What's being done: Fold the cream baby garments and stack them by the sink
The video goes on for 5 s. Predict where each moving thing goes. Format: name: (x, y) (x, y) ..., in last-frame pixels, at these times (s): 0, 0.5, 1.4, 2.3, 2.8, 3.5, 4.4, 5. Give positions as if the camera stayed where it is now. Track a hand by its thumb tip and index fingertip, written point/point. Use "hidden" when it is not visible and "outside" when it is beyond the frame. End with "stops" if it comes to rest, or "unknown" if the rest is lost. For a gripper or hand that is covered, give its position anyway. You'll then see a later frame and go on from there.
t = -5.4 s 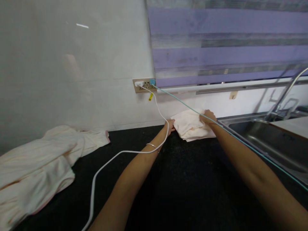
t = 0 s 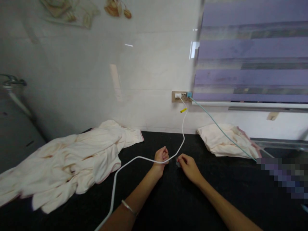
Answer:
cream baby top with pink trim: (132, 137) (132, 137) (132, 137) (131, 137) (140, 139) (152, 154) (168, 152) (173, 154)
heap of cream baby garments: (67, 164) (67, 164) (67, 164) (67, 164) (67, 164) (92, 171) (82, 171) (85, 172)
left hand: (167, 147)/(166, 153) (183, 161)/(179, 168) (150, 146)/(143, 140) (146, 141)/(145, 141) (161, 142)/(163, 143) (185, 157)/(184, 159) (144, 143)/(143, 145) unknown
right hand: (179, 157)/(179, 163) (180, 163)/(179, 166) (179, 168)/(176, 170) (179, 168)/(176, 170) (177, 165)/(175, 164) (179, 162)/(175, 160) (204, 144)/(204, 143) (174, 177)/(175, 154)

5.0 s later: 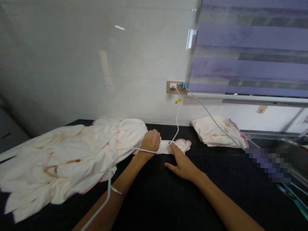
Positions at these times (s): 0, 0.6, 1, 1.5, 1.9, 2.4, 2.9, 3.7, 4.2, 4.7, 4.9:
cream baby top with pink trim: (167, 145) (172, 147) (171, 142) (166, 147) (158, 141) (172, 151) (171, 154) (169, 149) (172, 153) (172, 152) (172, 150)
right hand: (167, 165)/(168, 145) (191, 144)/(188, 141) (206, 143)/(209, 137) (175, 160)/(172, 144) (174, 158)/(173, 151) (195, 144)/(196, 147) (175, 158)/(174, 145) (185, 147)/(190, 151) (187, 153)/(184, 142) (175, 158)/(174, 149) (180, 156)/(178, 157)

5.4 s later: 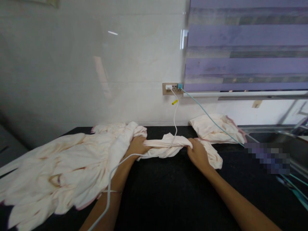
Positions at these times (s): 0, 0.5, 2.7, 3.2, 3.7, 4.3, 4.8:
cream baby top with pink trim: (172, 145) (182, 147) (207, 154) (205, 163) (201, 151) (201, 151) (192, 149)
cream baby pants: hidden hidden (177, 170) (175, 172) (172, 180) (173, 177) (185, 161)
heap of cream baby garments: (67, 172) (67, 173) (69, 173) (69, 173) (65, 172) (61, 175) (66, 172)
left hand: (152, 145)/(147, 145) (139, 141)/(138, 140) unknown
right hand: (190, 146)/(186, 145) (212, 136)/(213, 131) (187, 141)/(184, 146) (197, 137)/(196, 138) (172, 176)/(170, 163) (176, 176)/(173, 159) (187, 139)/(190, 148)

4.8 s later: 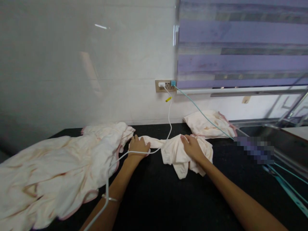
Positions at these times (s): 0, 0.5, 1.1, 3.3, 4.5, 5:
cream baby top with pink trim: (185, 145) (201, 150) stops
cream baby pants: (179, 158) (180, 155) (179, 159) (175, 206) (208, 179) (173, 186)
left hand: (143, 136)/(141, 138) (170, 147)/(171, 145) (166, 140)/(166, 141) outside (158, 214)/(174, 189) unknown
right hand: (181, 136)/(183, 145) (185, 139)/(184, 134) (172, 146)/(168, 140) (168, 148)/(154, 156) unknown

